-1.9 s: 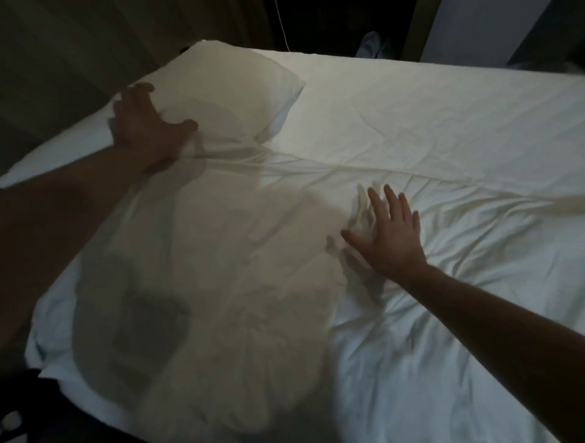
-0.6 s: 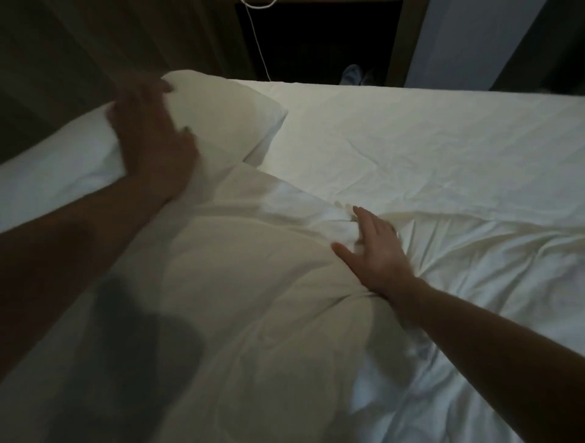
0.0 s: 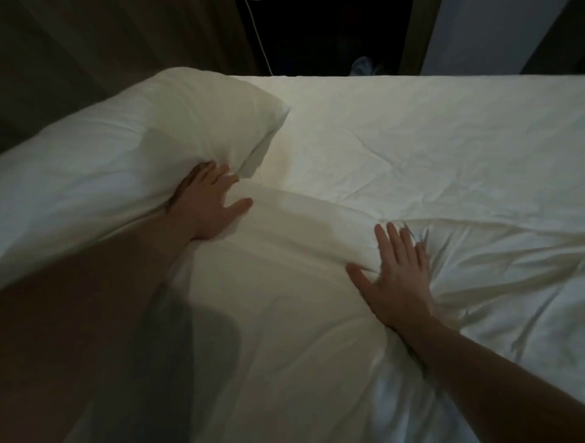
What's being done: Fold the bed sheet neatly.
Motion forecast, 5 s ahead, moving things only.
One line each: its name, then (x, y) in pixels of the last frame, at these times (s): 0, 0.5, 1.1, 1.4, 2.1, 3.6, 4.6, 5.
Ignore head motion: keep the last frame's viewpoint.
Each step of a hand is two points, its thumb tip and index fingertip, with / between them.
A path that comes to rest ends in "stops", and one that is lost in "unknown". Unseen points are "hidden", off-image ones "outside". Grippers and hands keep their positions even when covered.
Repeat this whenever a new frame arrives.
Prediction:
white duvet: (356, 338) (476, 366) outside outside outside hidden hidden hidden
left hand: (249, 200)/(237, 176) (365, 257)/(342, 221) outside outside unknown
right hand: (351, 265)/(382, 227) (506, 302)/(510, 259) outside outside unknown

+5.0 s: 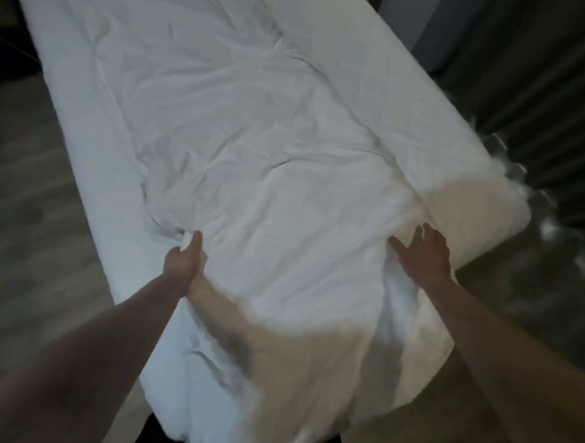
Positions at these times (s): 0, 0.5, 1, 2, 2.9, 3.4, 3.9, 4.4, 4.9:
white duvet: (238, 146) (269, 165) (273, 192) (301, 204) (290, 196) (299, 186) (303, 192) (308, 199) (302, 200)
left hand: (196, 231)/(192, 252) (205, 291)/(217, 313) (230, 357)/(218, 374) (321, 299)/(280, 274) (340, 272)/(298, 241) (399, 331)/(361, 304) (362, 379)/(306, 370) (280, 392)/(230, 425) (263, 438)/(257, 434)
right hand: (390, 237)/(425, 227) (428, 264)/(439, 273) (436, 292)/(456, 293) (392, 272)/(397, 235) (367, 238)/(370, 206) (430, 306)/(425, 269) (439, 312)/(429, 277) (430, 286)/(440, 262) (450, 288)/(440, 288)

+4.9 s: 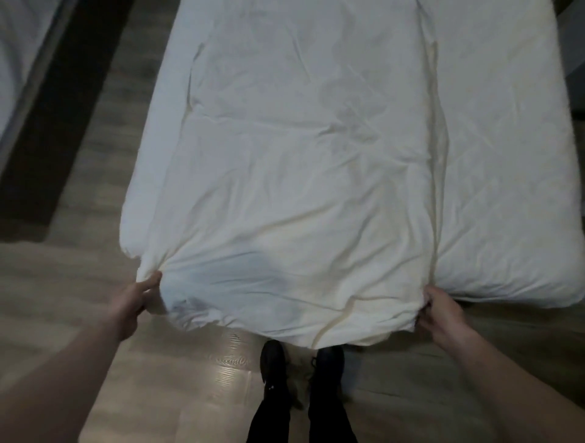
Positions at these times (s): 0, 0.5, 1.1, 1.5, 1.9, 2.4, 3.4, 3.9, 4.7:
white duvet: (311, 110) (308, 118) (304, 126) (307, 135) (310, 122) (311, 64) outside outside outside
left hand: (165, 275)/(167, 277) (165, 275)/(187, 274) (180, 289)/(187, 289) (182, 310)/(195, 307) (176, 307)/(187, 312) (137, 289)/(139, 309) outside/(98, 17) outside outside
right hand: (416, 289)/(409, 288) (387, 288)/(386, 298) (387, 303)/(374, 310) (381, 310)/(370, 313) (395, 314)/(389, 319) (445, 317)/(430, 327) (543, 92)/(499, 136) outside outside

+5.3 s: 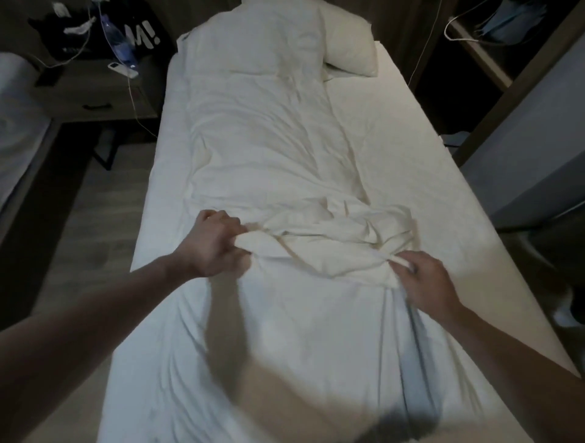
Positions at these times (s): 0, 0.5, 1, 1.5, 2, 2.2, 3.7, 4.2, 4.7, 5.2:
white duvet: (283, 210) (284, 192) (284, 211) (284, 211) (277, 179) (272, 187) (275, 200) (278, 198) (276, 199) (286, 187)
left hand: (250, 250)/(241, 248) (254, 179)/(234, 192) (238, 232)/(211, 209) (224, 224)/(215, 233) (197, 164)/(178, 179) (210, 192)/(186, 197) (203, 310)/(182, 326) (165, 340)/(171, 342) (255, 339)/(231, 300) outside/(209, 428)
right hand: (390, 265)/(392, 269) (376, 184)/(381, 201) (371, 234)/(398, 216) (385, 219)/(388, 230) (365, 156)/(385, 166) (353, 194)/(375, 192) (386, 279)/(414, 291) (416, 294)/(424, 301) (363, 319)/(379, 294) (321, 439)/(338, 382)

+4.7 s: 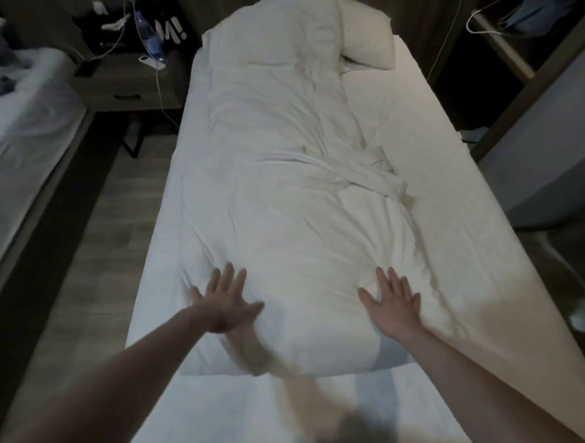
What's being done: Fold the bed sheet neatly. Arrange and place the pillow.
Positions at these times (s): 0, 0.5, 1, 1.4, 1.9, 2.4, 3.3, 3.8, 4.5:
white duvet: (288, 183) (298, 172) (298, 172) (298, 172) (298, 172) (298, 172) (298, 172) (298, 172) (259, 64)
left hand: (260, 294)/(240, 262) (211, 418)/(214, 356) outside outside outside outside outside outside (253, 8)/(257, 12)
right hand: (362, 286)/(380, 265) (312, 371)/(332, 329) outside/(134, 391) outside outside outside/(43, 114) (119, 19)/(156, 16) (156, 11)/(189, 12) (241, 32)/(262, 40)

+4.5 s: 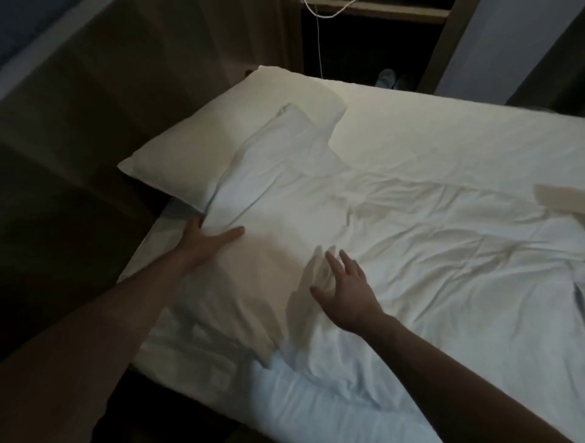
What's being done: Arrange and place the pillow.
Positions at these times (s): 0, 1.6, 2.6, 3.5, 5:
white duvet: (411, 283) outside outside outside outside
left hand: (243, 232)/(213, 224) outside outside outside outside
right hand: (311, 286)/(331, 251) outside outside outside/(583, 399) outside

